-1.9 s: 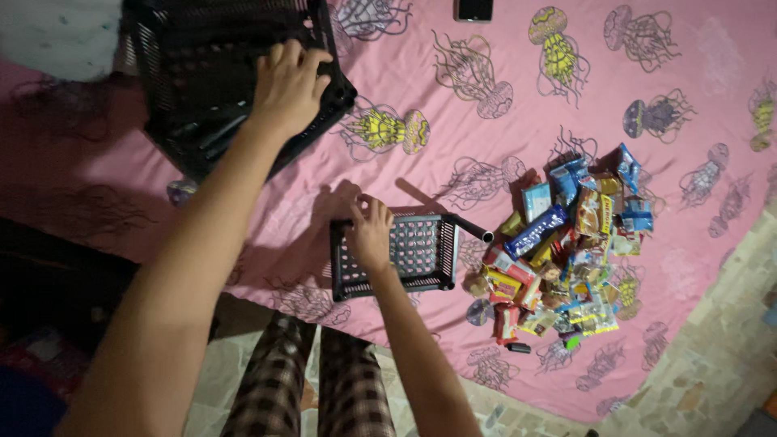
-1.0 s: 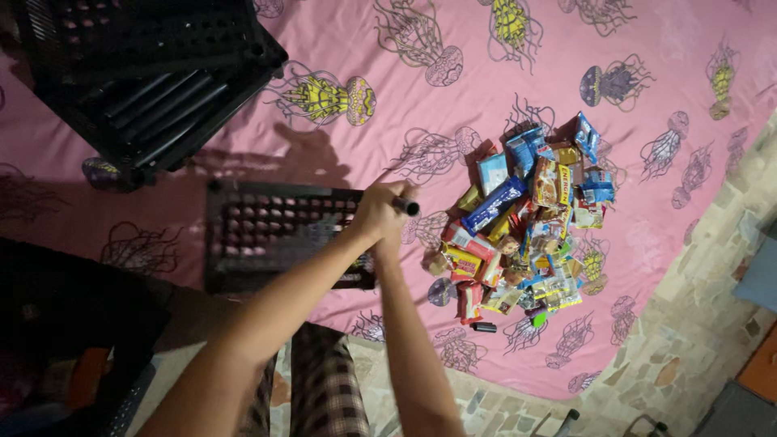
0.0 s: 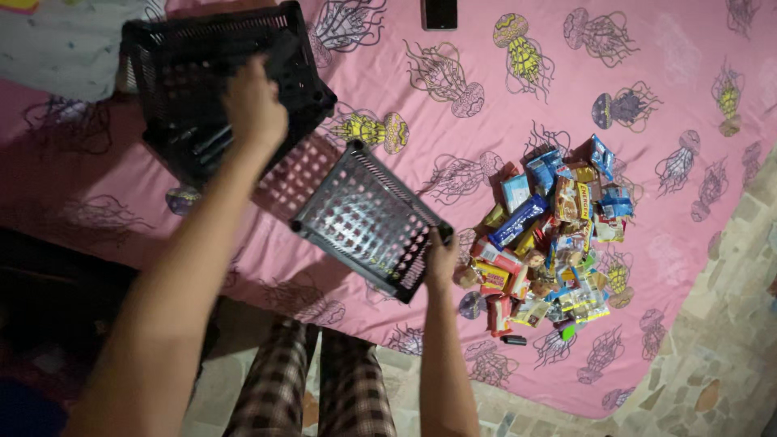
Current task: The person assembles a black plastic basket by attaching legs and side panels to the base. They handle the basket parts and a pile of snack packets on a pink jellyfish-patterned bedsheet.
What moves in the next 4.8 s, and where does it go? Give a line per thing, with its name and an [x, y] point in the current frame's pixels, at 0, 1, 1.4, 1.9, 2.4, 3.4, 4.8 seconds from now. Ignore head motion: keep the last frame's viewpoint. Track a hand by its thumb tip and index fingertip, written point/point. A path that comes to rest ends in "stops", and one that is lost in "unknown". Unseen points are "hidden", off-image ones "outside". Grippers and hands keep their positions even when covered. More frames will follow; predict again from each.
small black perforated basket tray: [370, 221] [419, 231] [438, 262] [437, 257] [399, 230] [469, 283] [425, 291]
short black plastic leg: [514, 340] [514, 340] [514, 340] [514, 340] [496, 358] [519, 294] [485, 281]
left hand: [269, 93]/[264, 64] [347, 200]/[364, 213] [381, 254]/[397, 272] [393, 286]/[409, 299] [352, 254]/[358, 259] [467, 293]/[470, 266] [467, 265]/[476, 248]
right hand: [433, 231]/[434, 229] [489, 263]/[487, 253] [518, 294]/[525, 278] [484, 319]/[490, 309] [492, 346]/[494, 356] [511, 302]/[520, 291] [484, 291]/[483, 287]

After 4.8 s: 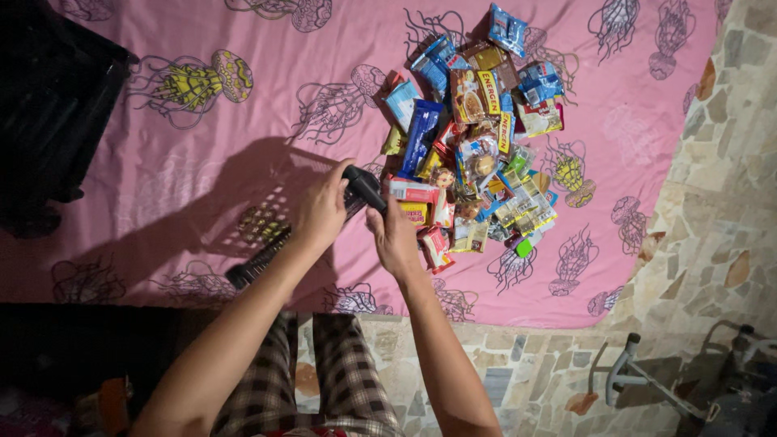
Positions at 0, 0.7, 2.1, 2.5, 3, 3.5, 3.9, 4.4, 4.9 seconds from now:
small black perforated basket tray: [297, 231] [304, 200] [222, 134] [213, 149] [217, 158] [229, 156] [237, 157] [250, 161] [237, 161]
short black plastic leg: [370, 197] [370, 205] [322, 178] [327, 157] [333, 148] [335, 165] [327, 164] [321, 164] [327, 172]
left hand: [344, 185]/[349, 161] [347, 195]/[357, 169] [297, 173]/[311, 164] [285, 181]/[299, 165] [286, 185]/[297, 166] [292, 180]/[300, 158] [299, 172]/[295, 149] [302, 170]/[293, 149] [306, 180]/[310, 160]
right hand: [370, 209]/[377, 204] [390, 211]/[385, 241] [334, 198]/[330, 164] [346, 231]/[344, 201] [342, 164]/[335, 137] [337, 171]/[350, 156] [349, 168]/[349, 167] [339, 168]/[340, 167] [340, 176]/[339, 172]

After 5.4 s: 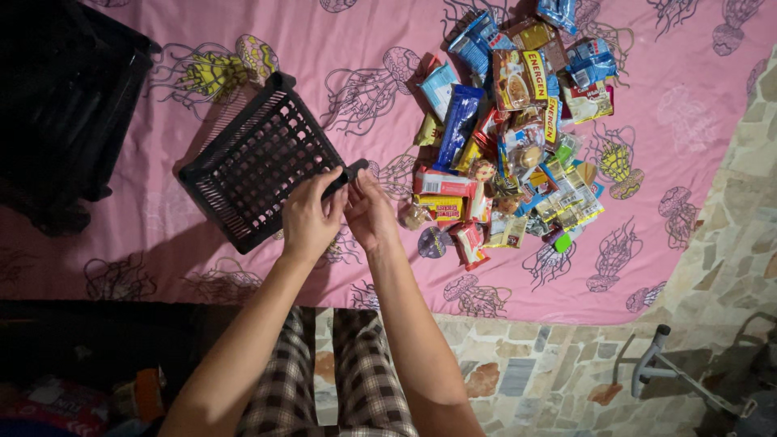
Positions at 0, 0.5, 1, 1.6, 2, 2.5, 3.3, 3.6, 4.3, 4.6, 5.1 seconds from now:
small black perforated basket tray: [261, 164] [269, 164] [266, 171] [266, 169] [272, 167] [279, 168] [279, 168] [279, 168] [279, 168] [273, 175] [324, 199]
short black plastic leg: [356, 168] [359, 171] [358, 174] hidden hidden hidden [375, 172] [375, 172] [364, 180] [359, 184] [384, 205]
red and white barcode snack packet: [443, 183] [443, 183] [443, 183] [443, 183] [443, 183] [443, 183] [436, 182] [430, 163] [436, 162] stops
small yellow and red snack packet: hidden hidden hidden hidden [469, 166] [469, 166] [463, 167] [462, 152] [465, 138] stops
red and cream snack packet: [478, 204] [478, 204] [478, 204] [478, 204] [478, 204] [478, 204] [511, 198] stops
left hand: [342, 189]/[337, 171] [333, 185]/[329, 166] [345, 187]/[342, 168] [348, 189]/[351, 166] [348, 181]/[347, 166] [413, 202]/[420, 189] [457, 228]/[465, 201] [439, 196]/[461, 172] [388, 130]/[365, 97] [345, 149]/[320, 130] [377, 211]/[345, 174]
right hand: [365, 175]/[362, 173] [373, 173]/[372, 177] [368, 177]/[363, 175] [378, 185]/[362, 183] [393, 210]/[386, 203] [438, 232]/[435, 225] [510, 198]/[524, 175] [519, 217]/[528, 196] [461, 205]/[474, 195] [454, 204]/[466, 202] [464, 215]/[466, 202]

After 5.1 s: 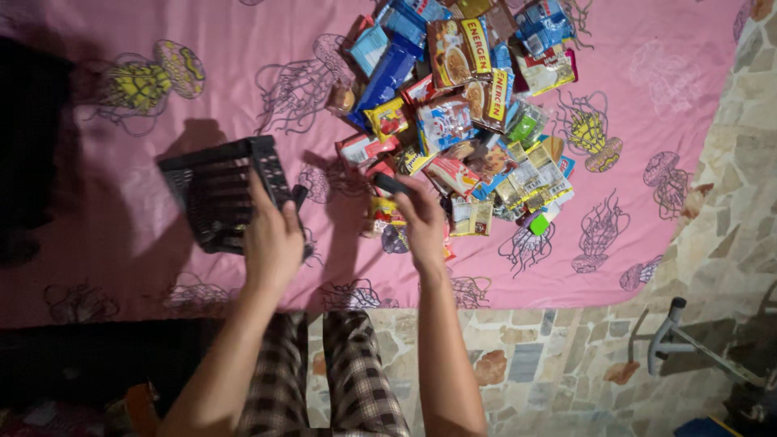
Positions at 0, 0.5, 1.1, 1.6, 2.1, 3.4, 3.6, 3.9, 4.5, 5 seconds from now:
small black perforated basket tray: [227, 197] [254, 193] [265, 199] [257, 200] [254, 191] [233, 158] [233, 169] [237, 224] [187, 206] [194, 232]
short black plastic leg: [391, 185] [331, 144] [338, 161] [363, 162] [343, 173] [333, 175] [321, 189] [316, 210] [314, 223] [299, 237]
left hand: [289, 203]/[245, 167] [310, 212]/[272, 157] [308, 227]/[281, 171] [288, 218]/[253, 168] [197, 215]/[185, 163] [263, 233]/[251, 205] [266, 241]/[247, 200] [260, 233]/[256, 197] [263, 254]/[233, 187] [268, 258]/[251, 200]
right hand: [398, 197]/[400, 183] [345, 151]/[336, 138] [359, 158]/[341, 162] [388, 157]/[367, 148] [363, 153]/[340, 136] [343, 183]/[348, 167] [329, 195]/[334, 180] [319, 219]/[327, 202] [303, 236]/[313, 208] [295, 252]/[312, 227]

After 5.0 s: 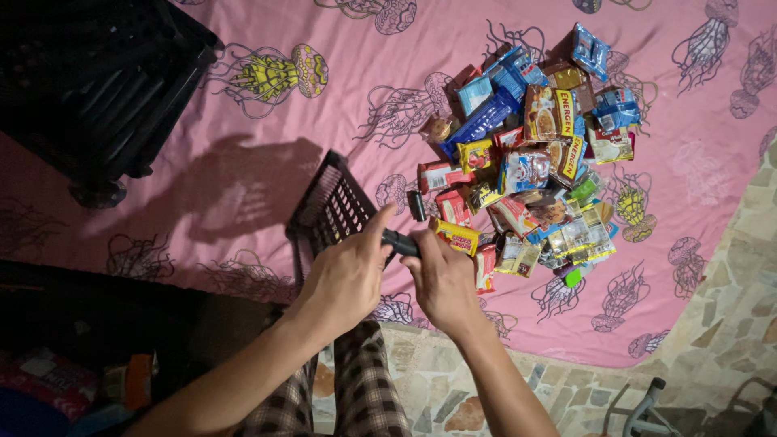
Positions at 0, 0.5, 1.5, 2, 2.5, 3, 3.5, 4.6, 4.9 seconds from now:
small black perforated basket tray: [334, 218] [342, 218] [377, 191] [380, 185] [370, 213] [341, 164] [410, 207] [301, 160] [307, 152]
short black plastic leg: [403, 244] [420, 275] [410, 241] [415, 237] [373, 253] [368, 289] [375, 323] [427, 213] [416, 211]
left hand: [381, 256]/[387, 203] [408, 287]/[414, 226] [376, 252]/[384, 205] [378, 243]/[374, 195] [337, 218]/[368, 223] [332, 248]/[362, 245] [340, 244]/[378, 236] [398, 188]/[362, 160] [376, 164]/[353, 131]
right hand: [399, 256]/[414, 239] [430, 266]/[408, 282] [408, 252]/[424, 236] [413, 247]/[422, 230] [374, 264]/[380, 238] [375, 287]/[377, 297] [364, 294]/[377, 339] [433, 220]/[447, 206] [412, 212]/[414, 199]

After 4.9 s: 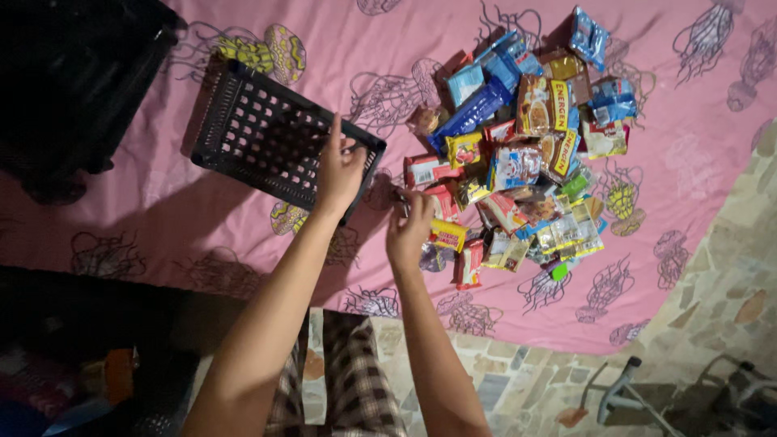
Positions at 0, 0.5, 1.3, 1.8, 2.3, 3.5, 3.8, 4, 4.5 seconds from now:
small black perforated basket tray: [289, 141] [290, 146] [290, 146] [290, 146] [290, 146] [290, 146] [290, 146] [301, 157] [319, 148]
large black perforated basket tray: hidden hidden outside outside [55, 84] [64, 87] [86, 109] stops
long black plastic tube: hidden hidden hidden hidden hidden hidden [278, 198] [394, 170] [399, 153]
short black plastic leg: [403, 204] [420, 205] [408, 194] [408, 194] [408, 194] [408, 194] [408, 194] hidden hidden
left hand: [362, 154]/[338, 119] [229, 188]/[217, 156] [198, 198]/[194, 170] [39, 59]/[35, 42] [120, 141]/[101, 119] [25, 115]/outside [254, 199]/[251, 185] [332, 201]/[337, 166] [346, 208]/[349, 188]
right hand: [399, 205]/[401, 192] [379, 196]/[387, 181] [370, 203]/[369, 191] [254, 203]/[248, 188] [149, 143]/[134, 131] [175, 171]/[177, 149] [285, 203]/[290, 181] [412, 186]/[414, 180] [409, 157]/[417, 149]

